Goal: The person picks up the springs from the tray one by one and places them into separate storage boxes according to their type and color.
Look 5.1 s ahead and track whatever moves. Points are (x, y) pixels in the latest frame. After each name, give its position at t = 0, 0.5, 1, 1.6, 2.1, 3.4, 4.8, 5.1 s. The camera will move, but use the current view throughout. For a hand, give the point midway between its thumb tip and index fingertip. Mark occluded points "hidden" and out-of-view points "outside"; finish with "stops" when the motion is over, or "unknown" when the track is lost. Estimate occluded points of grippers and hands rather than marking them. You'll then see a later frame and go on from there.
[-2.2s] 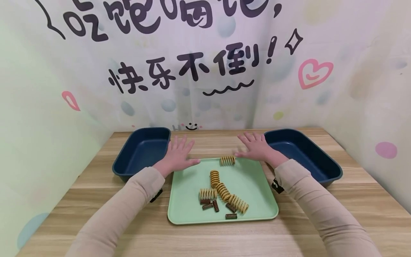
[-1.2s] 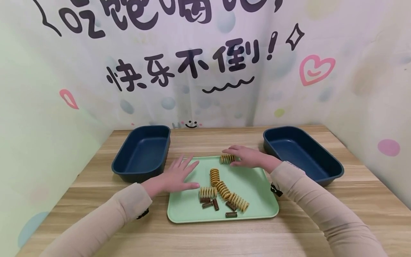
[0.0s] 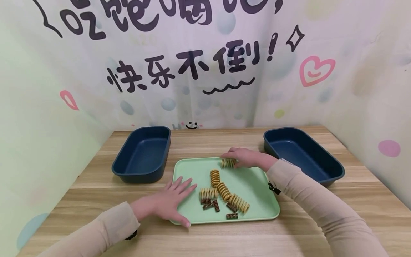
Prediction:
large yellow coil spring: (229, 163) (229, 164) (228, 167) (227, 168) (225, 169) (236, 147) (278, 122) (282, 122)
right hand: (227, 163) (227, 166) (227, 167) (224, 170) (223, 172) (232, 150) (275, 122) (278, 123)

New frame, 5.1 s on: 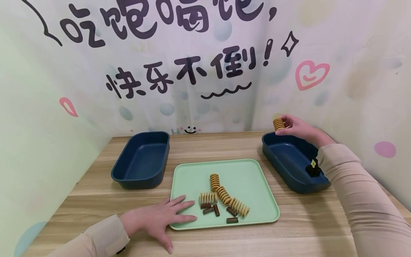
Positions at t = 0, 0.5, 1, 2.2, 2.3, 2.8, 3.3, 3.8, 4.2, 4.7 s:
large yellow coil spring: (279, 125) (284, 128) (284, 132) (282, 147) (282, 147) (283, 148) stops
right hand: (275, 126) (280, 129) (280, 133) (279, 148) (279, 149) (279, 150) (279, 151) (279, 151) (278, 148) (279, 137)

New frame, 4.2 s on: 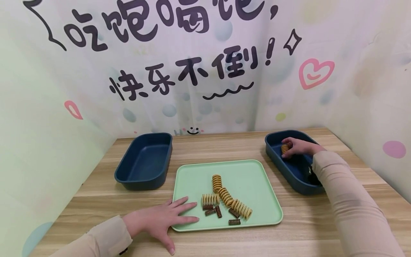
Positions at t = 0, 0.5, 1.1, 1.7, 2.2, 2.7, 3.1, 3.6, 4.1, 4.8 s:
right hand: (281, 148) (282, 137) (269, 129) (250, 136) (237, 146) (229, 153) (223, 164) (217, 175) (214, 178) (212, 181)

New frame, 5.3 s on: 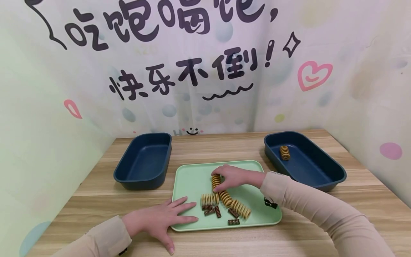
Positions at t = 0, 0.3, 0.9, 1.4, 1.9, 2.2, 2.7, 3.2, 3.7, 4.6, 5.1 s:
large yellow coil spring: (216, 183) (216, 183) (216, 183) (216, 183) (216, 183) (216, 182) (216, 182) (216, 182) (217, 175) (228, 160) (236, 149)
right hand: (212, 182) (212, 183) (212, 183) (212, 183) (212, 184) (211, 184) (211, 184) (212, 184) (213, 177) (224, 163) (233, 153)

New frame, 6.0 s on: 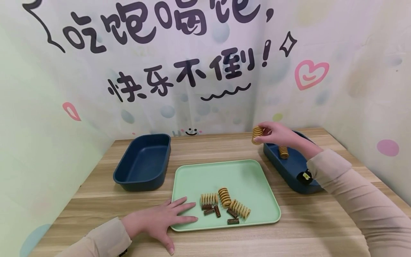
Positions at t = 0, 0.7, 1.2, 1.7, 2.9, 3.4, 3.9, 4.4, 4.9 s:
large yellow coil spring: (258, 135) (275, 130) (285, 129) (290, 131) (292, 140) (291, 145) (291, 148) (289, 152) (288, 153)
right hand: (255, 134) (272, 129) (282, 128) (286, 130) (287, 142) (287, 145) (287, 150) (286, 154) (286, 153)

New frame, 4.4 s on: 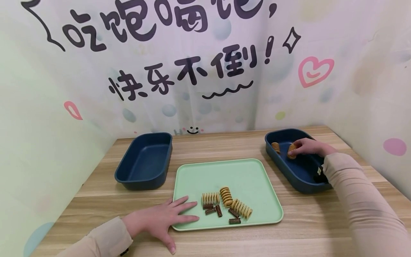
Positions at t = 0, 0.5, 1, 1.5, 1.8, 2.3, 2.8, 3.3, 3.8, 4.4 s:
right hand: (289, 153) (289, 153) (288, 152) (288, 151) (287, 150) (289, 139) (279, 127) (255, 142) (244, 164) (241, 197)

